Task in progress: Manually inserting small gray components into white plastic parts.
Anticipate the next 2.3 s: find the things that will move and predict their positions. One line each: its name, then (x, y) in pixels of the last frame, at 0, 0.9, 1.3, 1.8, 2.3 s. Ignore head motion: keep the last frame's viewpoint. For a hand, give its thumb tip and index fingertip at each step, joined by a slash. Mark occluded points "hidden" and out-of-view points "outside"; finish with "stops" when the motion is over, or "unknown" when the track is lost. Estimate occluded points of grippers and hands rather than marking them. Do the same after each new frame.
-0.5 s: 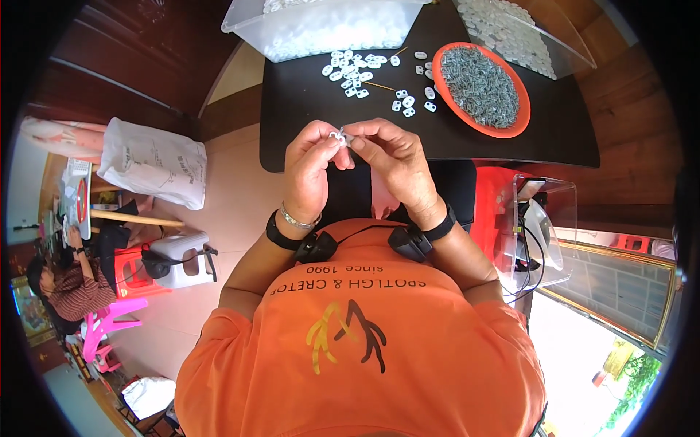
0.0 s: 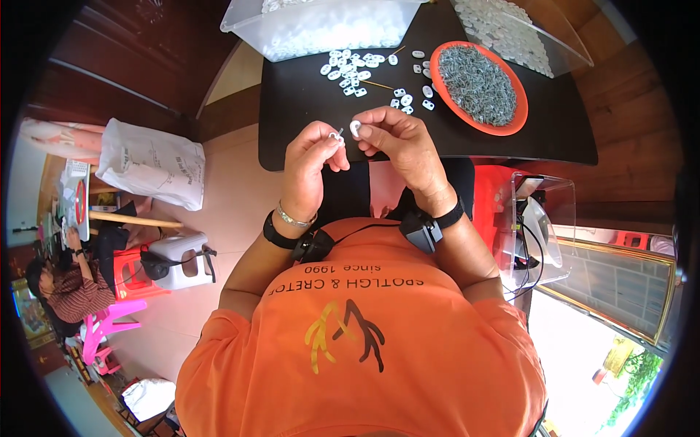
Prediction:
white plastic part with gray pin: (337, 138) (286, 181) (237, 228) (300, 173) (314, 150)
white oval plastic piece: (355, 129) (335, 177) (385, 204) (396, 148) (329, 127)
left hand: (330, 137)/(337, 145) (282, 186)/(292, 192) (230, 234)/(243, 233) (291, 175)/(302, 183) (309, 149)/(313, 161)
right hand: (361, 130)/(354, 125) (342, 177)/(332, 165) (395, 212)/(387, 194) (405, 153)/(398, 139) (341, 126)/(334, 117)

